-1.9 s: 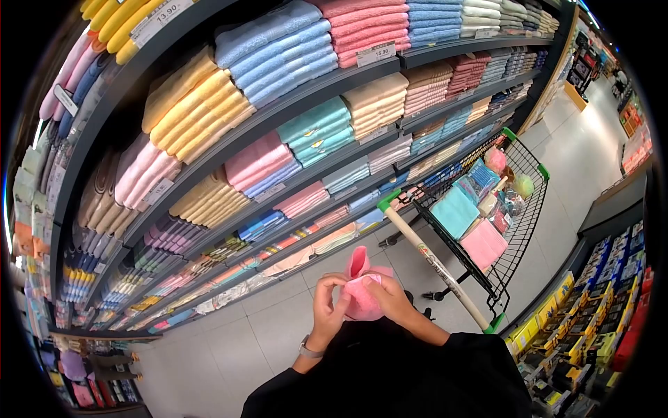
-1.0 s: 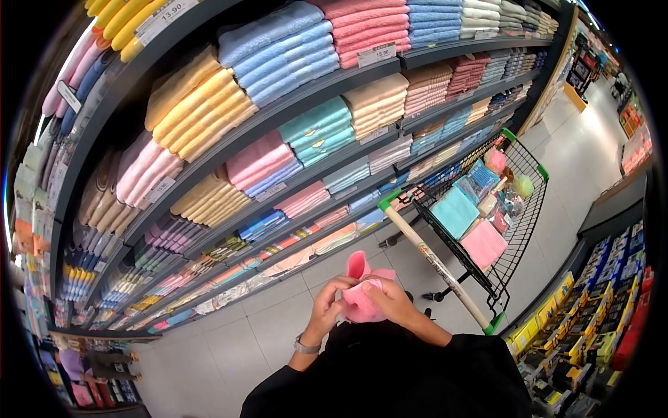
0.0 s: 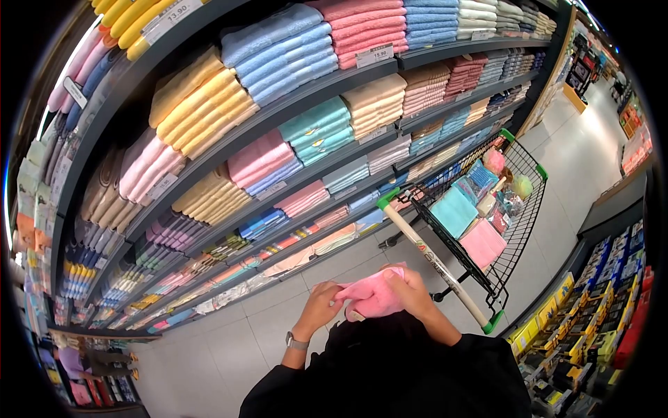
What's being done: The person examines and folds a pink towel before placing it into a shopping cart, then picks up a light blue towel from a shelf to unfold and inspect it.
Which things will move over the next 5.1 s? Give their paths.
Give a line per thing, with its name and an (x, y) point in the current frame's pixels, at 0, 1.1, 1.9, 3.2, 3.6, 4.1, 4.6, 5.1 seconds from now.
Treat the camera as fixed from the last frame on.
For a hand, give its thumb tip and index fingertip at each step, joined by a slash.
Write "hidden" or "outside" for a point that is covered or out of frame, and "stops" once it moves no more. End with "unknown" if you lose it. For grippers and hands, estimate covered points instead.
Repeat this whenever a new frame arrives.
pink towel: (373, 294) (357, 288) (338, 273) (332, 276) (330, 264) (320, 294) (348, 274) (351, 270)
left hand: (342, 300)/(343, 291) (311, 353)/(306, 348) (260, 291)/(256, 299) (262, 293)/(260, 286) (256, 291)/(257, 286) (302, 274)/(309, 266) (333, 280)/(331, 261) (323, 291)/(318, 280)
right hand: (388, 273)/(378, 278) (422, 226)/(417, 227) (410, 238)/(408, 240) (401, 225)/(398, 226) (401, 231)/(395, 228) (342, 283)/(334, 282) (356, 277)/(350, 267) (365, 266)/(359, 258)

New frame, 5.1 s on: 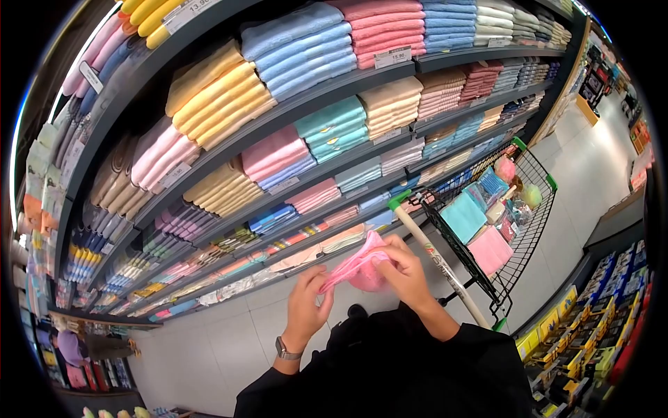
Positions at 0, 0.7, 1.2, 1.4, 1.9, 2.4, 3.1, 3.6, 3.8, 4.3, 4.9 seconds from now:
pink towel: (361, 268) (363, 271) (360, 267) (360, 269) (341, 281) (345, 270) (348, 271) (353, 271) (342, 276) (318, 276) (345, 273)
left hand: (332, 287)/(328, 276) (333, 287)/(327, 274) (341, 283)/(338, 273) (337, 285)/(332, 280) (308, 293)/(301, 300) (309, 278)/(303, 284) (315, 285)/(307, 274) (352, 266)/(343, 251) (335, 260)/(331, 258) (300, 225)/(296, 227) (300, 268)/(319, 260)
right hand: (375, 264)/(369, 256) (374, 265)/(367, 258) (373, 269)/(365, 261) (376, 266)/(370, 258) (371, 262)/(373, 256) (375, 253)/(377, 248) (377, 244)/(376, 244) (356, 247)/(358, 243) (354, 256)/(355, 245) (343, 301)/(340, 299) (364, 259)/(357, 265)

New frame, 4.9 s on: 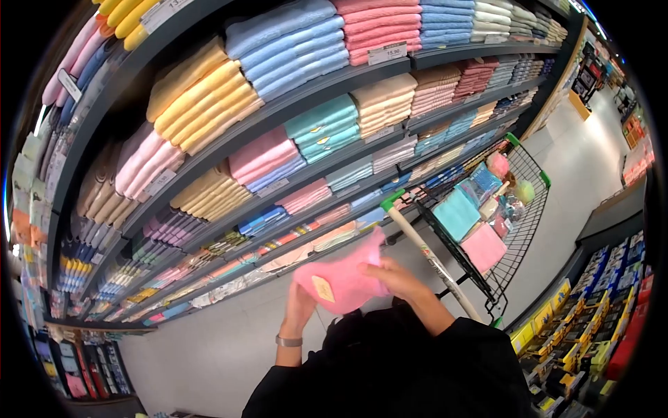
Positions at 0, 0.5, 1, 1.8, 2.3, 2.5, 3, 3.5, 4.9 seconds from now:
pink towel: (340, 280) (332, 270) (325, 264) (315, 283) (358, 288) (382, 284) (443, 276) (464, 191) (448, 221)
left hand: (293, 276)/(312, 266) (313, 284)/(312, 275) (306, 284)/(297, 270) (274, 279)/(282, 270) (356, 274)/(362, 266) (409, 282)/(416, 267) (494, 279)/(494, 269) (488, 186)/(487, 184) (468, 202)/(468, 206)
right hand: (360, 267)/(352, 273) (371, 256)/(366, 254) (372, 263)/(369, 251) (358, 270)/(357, 265) (407, 278)/(408, 273) (443, 276)/(442, 270) (523, 288)/(522, 285) (507, 322)/(511, 321) (499, 306)/(497, 306)

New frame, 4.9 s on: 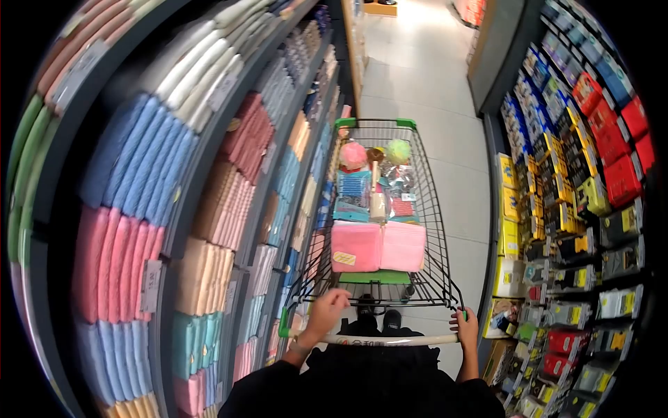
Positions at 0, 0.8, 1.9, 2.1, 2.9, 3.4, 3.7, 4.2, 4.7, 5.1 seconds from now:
shopping cart with green trim: (377, 222) (378, 216) (379, 247) (376, 256) (369, 284) (370, 289) (372, 283) (392, 252) (389, 243) (384, 248)
left hand: (344, 297)/(348, 296) (372, 316)/(367, 321) (376, 346)/(373, 350) (370, 351)/(366, 355) (365, 376)/(361, 380) (365, 380)/(361, 384) (365, 375)/(362, 379) (372, 349)/(367, 353) (369, 333)/(365, 335) (220, 367)/(207, 361)
right hand: (459, 312)/(457, 309) (405, 336)/(403, 322) (383, 351)/(385, 347) (379, 354)/(382, 352) (375, 373)/(380, 371) (376, 375)/(382, 373) (375, 373)/(381, 372) (373, 356)/(378, 363) (372, 335)/(376, 342) (369, 338)/(378, 346)

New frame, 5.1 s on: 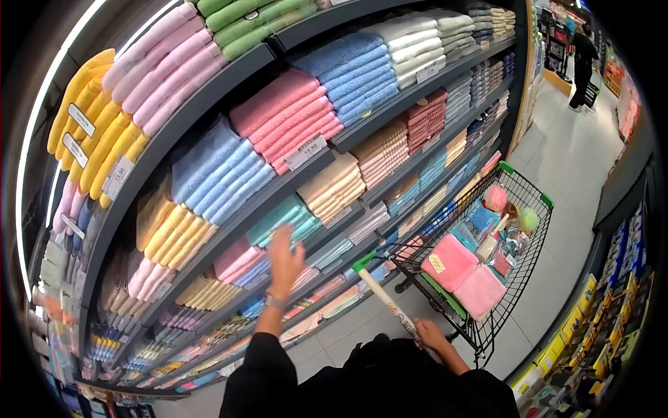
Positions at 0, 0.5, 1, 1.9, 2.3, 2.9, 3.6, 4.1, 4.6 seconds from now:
light blue towel: (269, 217) (284, 213) (315, 264) (383, 310) (381, 316) (378, 322) (371, 325) (340, 335) (344, 337)
yellow striped towel tag: hidden hidden (269, 222) (269, 222) (290, 236) (283, 213) (291, 234) stops
left hand: (302, 245)/(297, 234) (273, 222)/(265, 219) (281, 275)/(282, 263) (348, 296)/(356, 291) (288, 240)/(294, 240) (281, 217)/(289, 212) (334, 297)/(352, 297) (317, 324)/(323, 315) (327, 326)/(327, 318)
right hand: (416, 320)/(415, 335) (415, 319)/(414, 334) (404, 306)/(402, 297) (401, 317)/(398, 304) (403, 320)/(399, 309) (398, 325)/(396, 313) (385, 326)/(386, 316) (345, 338)/(349, 328) (348, 338)/(350, 330)

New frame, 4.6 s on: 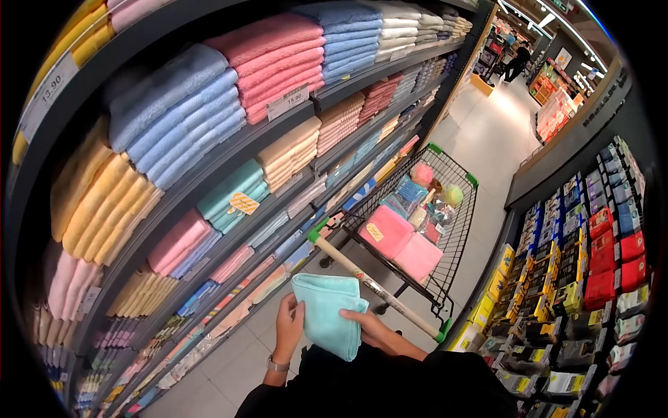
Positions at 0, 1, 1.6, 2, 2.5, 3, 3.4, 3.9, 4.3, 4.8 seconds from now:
light blue towel: (330, 313) (382, 344) (314, 413) outside outside outside outside outside outside outside
left hand: (304, 306)/(300, 296) (388, 366)/(370, 348) outside/(303, 417) outside outside outside outside outside outside outside
right hand: (342, 311)/(333, 304) (394, 362)/(380, 339) outside/(310, 406) outside outside outside/(268, 417) (292, 410)/(286, 400) outside outside outside

